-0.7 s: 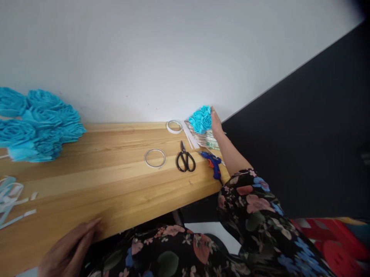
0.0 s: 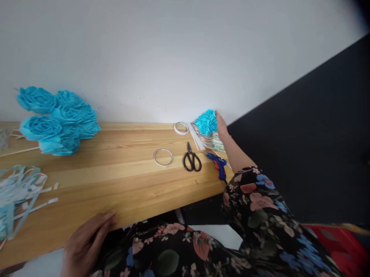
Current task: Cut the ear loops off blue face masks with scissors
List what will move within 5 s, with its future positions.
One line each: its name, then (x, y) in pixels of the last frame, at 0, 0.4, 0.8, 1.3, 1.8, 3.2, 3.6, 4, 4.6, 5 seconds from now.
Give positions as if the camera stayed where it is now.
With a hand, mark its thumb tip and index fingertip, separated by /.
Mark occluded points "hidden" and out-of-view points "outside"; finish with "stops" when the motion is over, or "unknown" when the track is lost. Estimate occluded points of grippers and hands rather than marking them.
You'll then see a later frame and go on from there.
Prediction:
black scissors: (191, 159) (191, 159) (191, 159) (191, 159) (191, 159) (191, 159) (191, 159) (191, 159) (189, 157) (198, 170)
left hand: (109, 225)/(113, 218) (110, 225)/(114, 218) (110, 229)/(116, 222) (108, 231)/(115, 225) (108, 233)/(116, 224) outside/(133, 265) unknown
right hand: (217, 114)/(214, 111) (225, 114)/(221, 110) (231, 118)/(223, 119) (224, 123)/(222, 119) (211, 129)/(211, 126) (181, 152)/(177, 147) (171, 179)/(164, 173) (169, 181)/(163, 175) (191, 164)/(191, 157) (198, 170)/(197, 162)

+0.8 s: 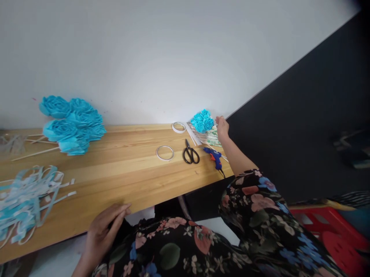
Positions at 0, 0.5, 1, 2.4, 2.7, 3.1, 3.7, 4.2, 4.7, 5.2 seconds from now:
black scissors: (190, 153) (190, 153) (190, 153) (190, 153) (190, 153) (190, 153) (188, 153) (197, 163) stops
left hand: (125, 214)/(129, 210) (124, 215)/(129, 210) (124, 216)/(130, 210) (142, 241)/(155, 220) unknown
right hand: (222, 115)/(215, 117) (216, 120)/(215, 117) (205, 127)/(205, 124) (181, 147)/(177, 144) (174, 171)/(167, 166) (172, 173)/(167, 168) (190, 158)/(190, 152) (197, 162)/(195, 156) (131, 164)/(132, 166) (130, 171)/(131, 174)

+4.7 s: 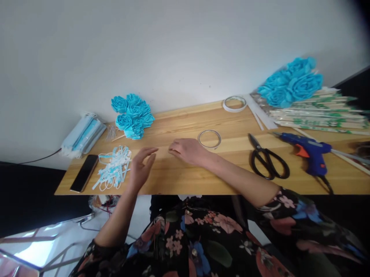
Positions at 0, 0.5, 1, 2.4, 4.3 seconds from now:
right hand: (170, 151)/(172, 153) (172, 157)/(174, 160) (172, 157)/(172, 160) (153, 120)/(152, 110) (134, 119)/(125, 112)

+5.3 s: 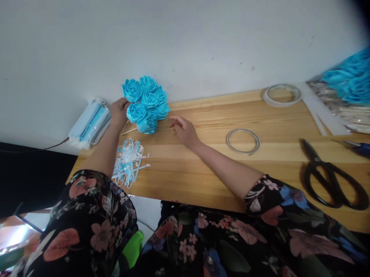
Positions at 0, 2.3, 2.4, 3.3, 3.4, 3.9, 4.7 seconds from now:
blue mask rose on a stick: (132, 90) (127, 100) stops
coil of silver wire: (243, 142) (238, 144) (240, 141) (274, 133) stops
right hand: (175, 126)/(167, 119) (242, 159)/(237, 144) (247, 156)/(245, 141) (220, 153)/(210, 143) (212, 156)/(202, 147) (200, 148)/(193, 141) (204, 145)/(197, 145)

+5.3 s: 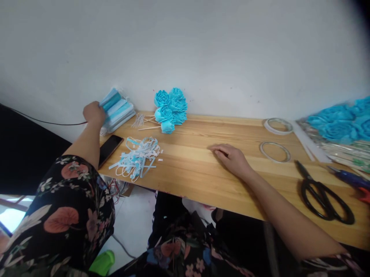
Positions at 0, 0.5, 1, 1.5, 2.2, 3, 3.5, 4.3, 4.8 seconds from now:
small stack of blue face masks: (110, 101) (114, 108) (114, 106) (102, 91) (232, 144) (228, 152) (225, 149) stops
blue mask rose on a stick: (162, 99) (162, 99) (162, 99) (162, 99) (162, 99) (162, 99) (162, 99) (151, 100) (161, 84)
left hand: (101, 107)/(101, 108) (116, 112)/(111, 118) (105, 115)/(106, 114) (112, 115)/(112, 111) (224, 152)/(226, 143) (216, 142)/(220, 129) (142, 122)/(146, 121) (143, 105)/(143, 106) (157, 100)/(159, 100)
right hand: (216, 151)/(209, 151) (217, 151)/(209, 151) (217, 151)/(209, 151) (218, 148)/(211, 145) (217, 141)/(220, 128) (237, 137)/(235, 131) (241, 136)/(241, 129) (237, 139)/(236, 133) (235, 140)/(232, 134)

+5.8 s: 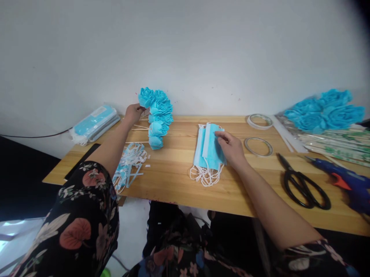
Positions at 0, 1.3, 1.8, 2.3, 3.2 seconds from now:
blue mask rose on a stick: (158, 129) (158, 129) (156, 125) (146, 122) (149, 128)
left hand: (142, 110)/(145, 110) (144, 127)/(144, 126) (145, 127)/(146, 127) (134, 125)/(135, 125) (134, 132)/(134, 131)

